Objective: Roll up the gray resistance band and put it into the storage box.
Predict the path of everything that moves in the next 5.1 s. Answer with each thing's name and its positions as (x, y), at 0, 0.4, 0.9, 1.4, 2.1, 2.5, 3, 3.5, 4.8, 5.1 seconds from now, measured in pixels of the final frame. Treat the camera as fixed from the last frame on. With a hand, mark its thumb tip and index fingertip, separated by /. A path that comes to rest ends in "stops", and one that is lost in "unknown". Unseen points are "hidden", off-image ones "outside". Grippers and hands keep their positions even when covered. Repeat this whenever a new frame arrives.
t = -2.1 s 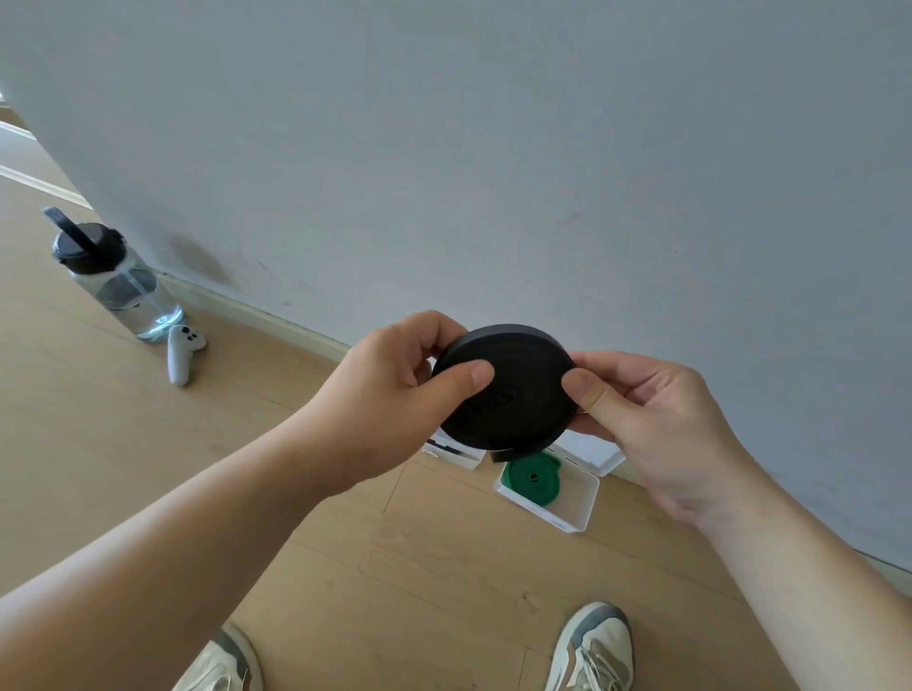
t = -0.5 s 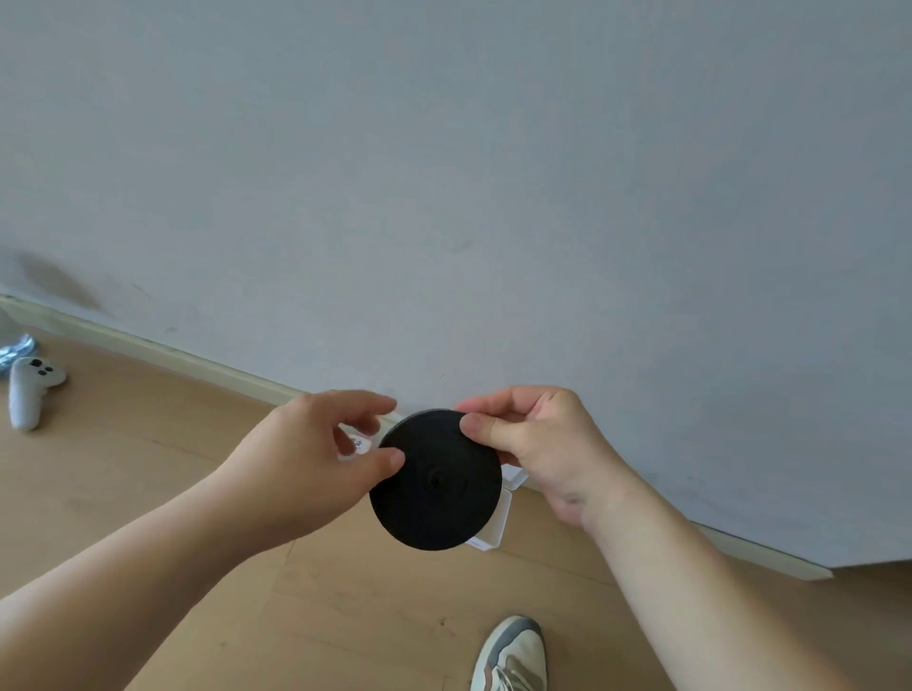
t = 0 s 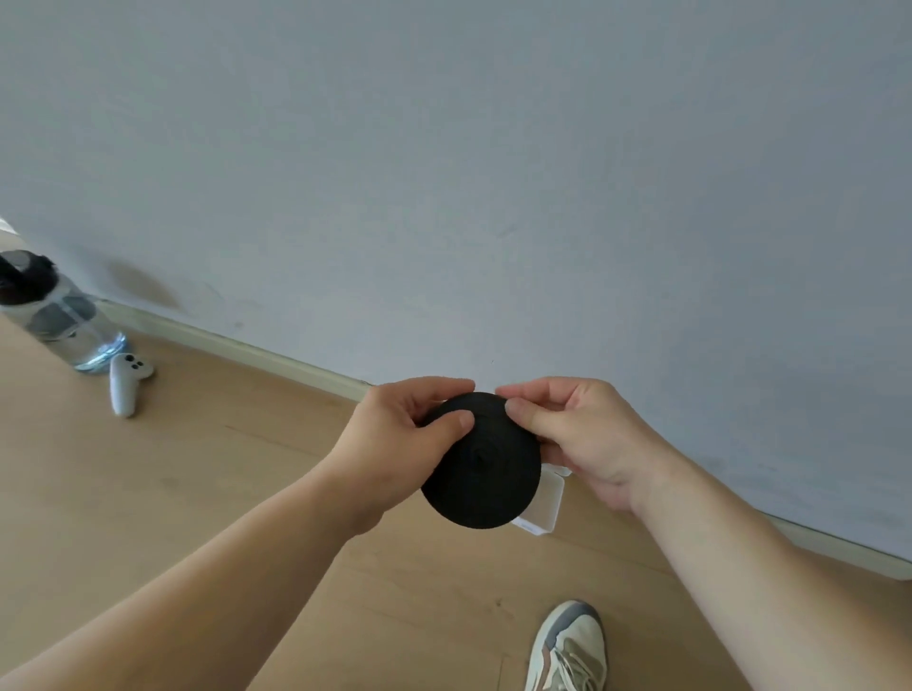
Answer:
black rolled band: (480, 462) (438, 496) (388, 498) (382, 488) (415, 444) stops
clear plastic box with label: (406, 421) (406, 421) (406, 421) (399, 423) (430, 427) stops
left hand: (465, 415)/(473, 382) (435, 450)/(443, 431) (371, 466)/(374, 460) (370, 461)/(373, 453) (400, 422)/(396, 411) (394, 430)/(399, 438) (399, 441)/(399, 434) (409, 462)/(404, 443) (405, 446)/(395, 428) (400, 446)/(399, 418)
right hand: (505, 407)/(497, 398) (438, 436)/(444, 435) (418, 445)/(422, 430) (419, 448)/(415, 418) (442, 420)/(442, 404) (418, 475)/(417, 479) (411, 462)/(414, 464) (421, 464)/(417, 451) (413, 458)/(415, 444) (415, 456)/(417, 438)

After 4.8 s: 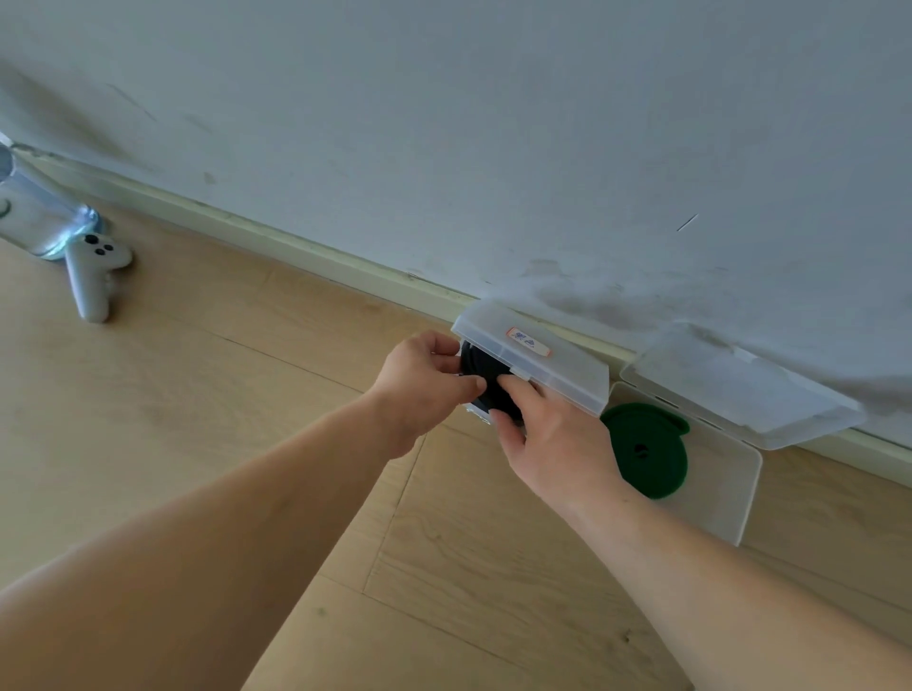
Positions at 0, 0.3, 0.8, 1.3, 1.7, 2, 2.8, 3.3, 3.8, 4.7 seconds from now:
black rolled band: (489, 380) (492, 379) (502, 375) (515, 362) (509, 380) (514, 371) (497, 389) (487, 383) (493, 384) (503, 385)
left hand: (479, 385)/(462, 354) (470, 385)/(469, 337) (471, 389)/(474, 338) (473, 369)/(465, 360) (473, 386)/(453, 370) (476, 383)/(479, 370) (462, 414)/(473, 417) (451, 421)/(463, 433) (464, 412)/(476, 426) (467, 419)/(477, 426)
right hand: (493, 407)/(496, 381) (496, 402)/(500, 372) (501, 398)/(514, 375) (511, 403)/(499, 400) (503, 464)/(503, 429) (511, 455)/(506, 432) (502, 416)/(497, 408) (501, 425)/(500, 428) (505, 428)/(507, 431) (485, 433)/(489, 425)

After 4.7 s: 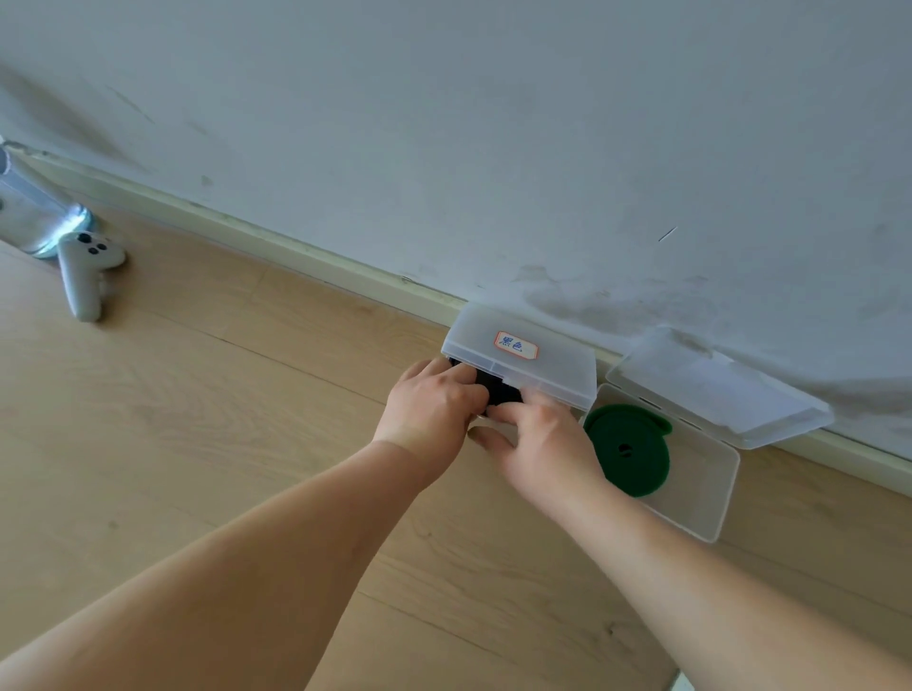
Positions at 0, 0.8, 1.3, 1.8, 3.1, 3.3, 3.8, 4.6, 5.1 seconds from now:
clear plastic box with label: (519, 365) (500, 368) (512, 367) (509, 369) (490, 390) (489, 389) (502, 375) (503, 378) (491, 366)
left hand: (458, 420)/(467, 427) (447, 401)/(430, 377) (452, 414)/(464, 369) (477, 429)/(482, 380) (464, 436)/(463, 346) (465, 429)/(453, 352) (474, 404)/(464, 336) (481, 432)/(476, 381) (448, 412)/(477, 386)
right hand: (476, 433)/(479, 425) (511, 356)/(515, 331) (505, 444)/(508, 397) (484, 418)/(509, 342) (473, 441)/(474, 367) (484, 446)/(494, 379) (521, 416)/(511, 382) (523, 429)/(532, 372) (522, 437)/(526, 392)

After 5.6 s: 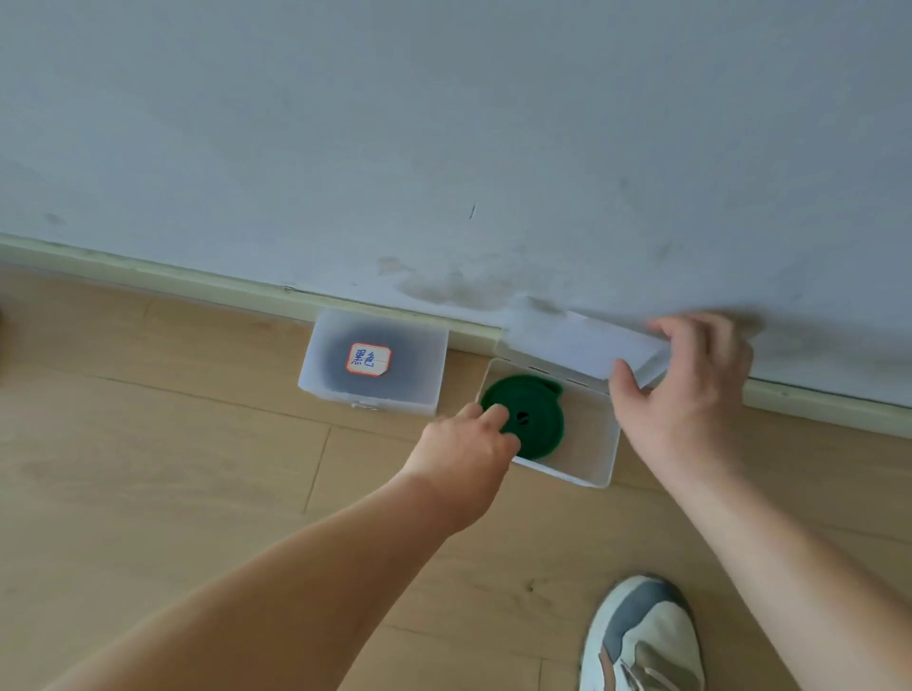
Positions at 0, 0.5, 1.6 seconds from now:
clear plastic box with white patterned lid: (559, 406) (548, 422) (548, 420)
left hand: (493, 456)/(500, 452) (473, 437)/(485, 410) (486, 484)/(507, 439)
right hand: (628, 366)/(659, 335) (539, 477)/(558, 404) (574, 457)/(590, 424)

